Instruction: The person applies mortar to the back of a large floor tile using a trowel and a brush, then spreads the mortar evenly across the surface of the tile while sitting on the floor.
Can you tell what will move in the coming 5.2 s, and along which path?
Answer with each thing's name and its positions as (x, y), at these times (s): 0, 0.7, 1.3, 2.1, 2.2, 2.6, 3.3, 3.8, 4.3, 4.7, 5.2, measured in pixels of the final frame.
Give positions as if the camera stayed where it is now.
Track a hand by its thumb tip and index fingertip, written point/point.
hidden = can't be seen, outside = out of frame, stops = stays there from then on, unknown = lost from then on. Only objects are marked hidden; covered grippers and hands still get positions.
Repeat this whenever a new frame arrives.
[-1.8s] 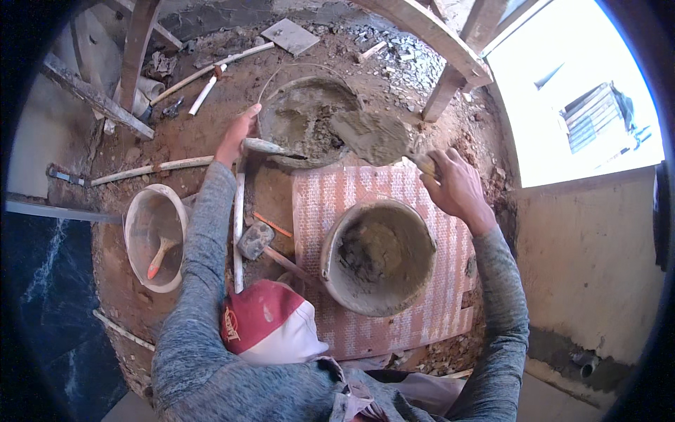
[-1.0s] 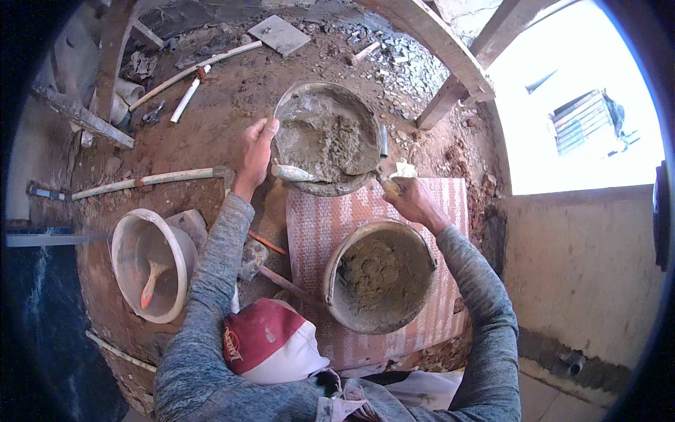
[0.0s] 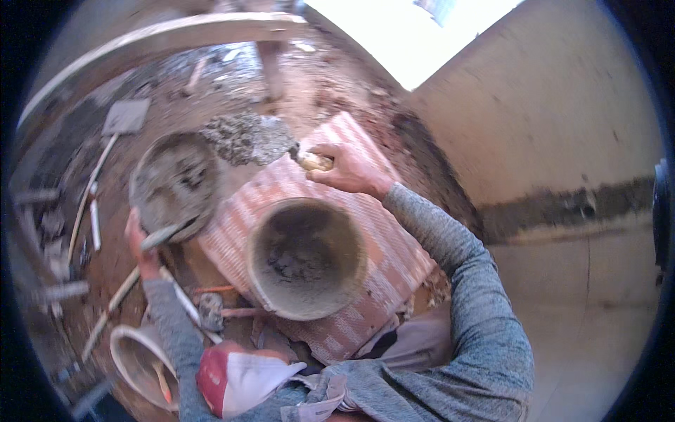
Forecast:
pointed trowel with wooden handle: (269, 145) (428, 186) (458, 194) (453, 190) (457, 194) (445, 191) (443, 185) (445, 177) (449, 201) (462, 204) (480, 201)
left hand: (135, 210)/(142, 202) (111, 252)/(120, 246) (137, 274)/(140, 270) (148, 272)/(152, 269) (151, 274)/(155, 269) (150, 274)/(154, 271) (152, 280)/(155, 280) (153, 288)/(157, 290) (151, 287)/(154, 285) (147, 274)/(150, 270) (125, 267)/(128, 262)
right hand: (316, 178)/(316, 156) (437, 215)/(439, 216) (463, 211)/(464, 217) (453, 205)/(459, 205) (455, 208)/(461, 208) (441, 207)/(447, 206) (442, 204)/(448, 204) (440, 197)/(447, 197) (448, 217)/(454, 216) (462, 218)/(467, 219) (478, 223)/(484, 222)

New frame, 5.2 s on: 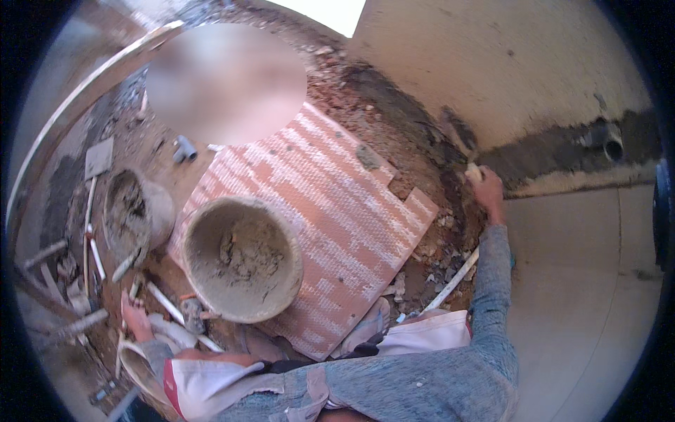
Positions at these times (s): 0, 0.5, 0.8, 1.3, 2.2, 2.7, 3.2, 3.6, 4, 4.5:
pointed trowel with wooden handle: (465, 146) (309, 109) (170, 150) (157, 172) (170, 168) (177, 151) (373, 167) (431, 185) (458, 176) (458, 175)
left hand: (123, 293)/(126, 288) (116, 271)/(122, 265) (117, 248)/(124, 239) (116, 239)/(121, 231) (115, 239)/(118, 227) (116, 243)/(120, 232) (126, 257)/(117, 245) (117, 275)/(122, 268) (125, 292)/(132, 288) (129, 289)/(137, 285)
right hand: (467, 173)/(476, 170) (344, 151)/(343, 130) (214, 160)/(208, 135) (186, 156)/(185, 150) (199, 179)/(199, 157) (208, 172)/(210, 146) (397, 207)/(405, 185) (438, 226)/(444, 214) (464, 192)/(463, 196) (460, 204)/(469, 199)

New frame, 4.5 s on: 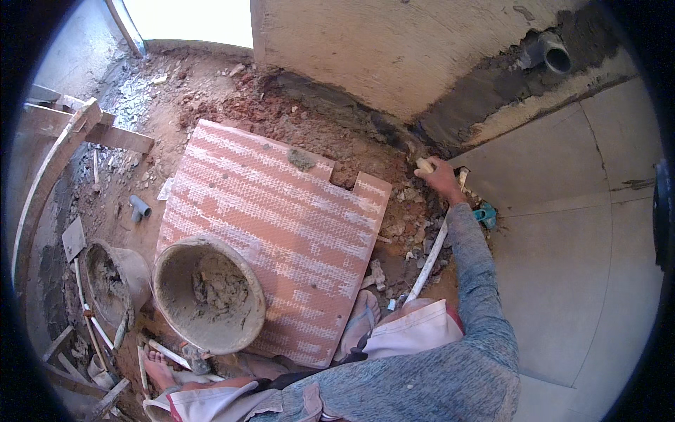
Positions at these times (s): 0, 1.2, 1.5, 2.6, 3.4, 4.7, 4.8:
pointed trowel with wooden handle: (406, 143) (386, 143) (386, 129) (417, 138) (154, 186) (122, 258) (119, 254)
left hand: (137, 350)/(144, 345) (145, 354)/(152, 350) (145, 357)/(152, 352) (118, 357)/(123, 349) (103, 312)/(110, 307) (99, 299)/(102, 289) (100, 302)/(102, 291)
right hand: (417, 172)/(426, 164) (392, 161)/(400, 153) (390, 144)/(399, 140) (421, 152)/(432, 144) (196, 182)/(183, 159) (147, 257)/(140, 239) (148, 256)/(142, 237)

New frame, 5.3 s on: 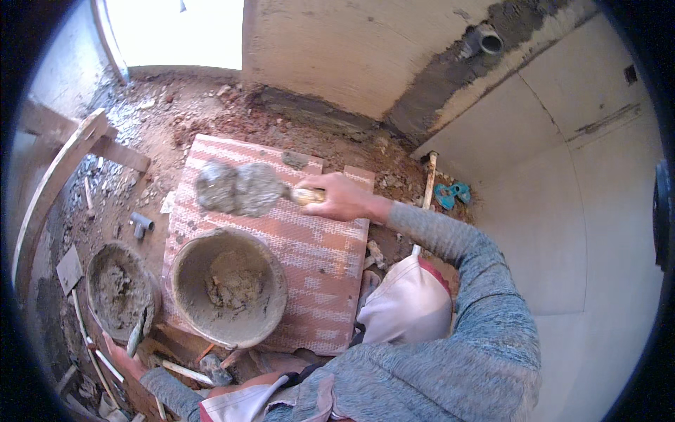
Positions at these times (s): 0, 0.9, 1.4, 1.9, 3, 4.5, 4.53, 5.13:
pointed trowel with wooden handle: (264, 190) (420, 154) (413, 148) (417, 153) (352, 145) (368, 145) (373, 144) (387, 126)
left hand: (110, 337)/(103, 331) (131, 366)/(133, 360) (127, 378)/(128, 374) (127, 368)/(130, 361) (346, 253)/(371, 249) (352, 248)/(361, 253) (357, 246)/(363, 252) (364, 251)/(376, 242)
right hand: (305, 213)/(296, 190) (432, 159)/(435, 165) (429, 149)/(432, 149) (428, 167)/(436, 166) (368, 137)/(367, 140) (383, 140)/(383, 141) (385, 139)/(385, 140) (397, 121)/(396, 121)

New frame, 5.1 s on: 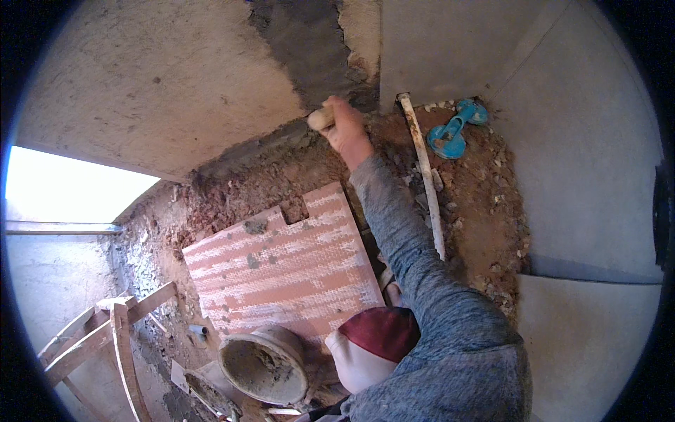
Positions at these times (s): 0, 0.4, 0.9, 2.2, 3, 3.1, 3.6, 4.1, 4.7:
pointed trowel with wooden handle: (322, 117) (339, 132) (333, 139) (270, 286) (279, 281) (281, 279) (261, 287) (210, 332) (200, 362)
wide mortar-stained bucket: (264, 365) (264, 365) (264, 365) (248, 352) (170, 342) (170, 346) (172, 358) stops
rubber mallet with wooden handle: (295, 410) (295, 410) (295, 410) (295, 410) (295, 410) (295, 410) (309, 393) (312, 402) outside
left hand: (332, 329)/(355, 299) (335, 326)/(356, 305) (198, 416)/(201, 408) (232, 374)/(233, 375) (168, 362)/(165, 364) (173, 363)/(172, 363) (307, 384)/(297, 380) (328, 390)/(326, 384) outside
right hand: (327, 103)/(329, 101) (348, 118)/(345, 118) (334, 128)/(332, 129) (298, 299)/(290, 279) (307, 298)/(305, 279) (306, 298)/(302, 273) (294, 298)/(284, 282) (236, 337)/(221, 321) (223, 362)/(207, 349)

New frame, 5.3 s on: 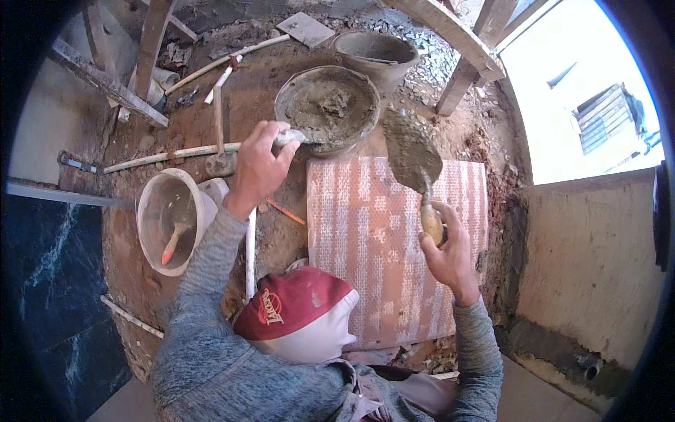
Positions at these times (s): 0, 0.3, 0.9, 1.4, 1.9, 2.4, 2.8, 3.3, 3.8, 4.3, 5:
pointed trowel with wooden handle: (418, 169) (367, 167) (431, 213) (430, 234) (472, 167) (402, 126) (381, 164) (359, 152) (387, 151) (390, 132) (380, 148)
mortar bucket with wire handle: (327, 110) (327, 110) (327, 110) (327, 110) (327, 110) (354, 123) (354, 123) (361, 127) (359, 126) (363, 128) (360, 123)
putty knife with white handle: (297, 137) (322, 154) (314, 172) (250, 170) (269, 200) (269, 200) hidden hidden hidden hidden hidden
left hand: (294, 142)/(285, 128) (319, 171)/(310, 151) (294, 194)/(282, 179) (243, 176)/(233, 173) (263, 93)/(278, 96) (324, 88)/(332, 86) (323, 92)/(330, 88) (334, 96)/(340, 93) (329, 92)/(337, 88) stops
right hand: (426, 231)/(435, 203) (380, 237)/(384, 205) (430, 261)/(439, 245) (440, 266)/(445, 255) (475, 222)/(484, 201) (420, 138)/(417, 134) (382, 185)/(388, 181) (373, 154)/(364, 158) (418, 166)/(397, 168) (422, 155)/(414, 134) (420, 167)/(406, 150)

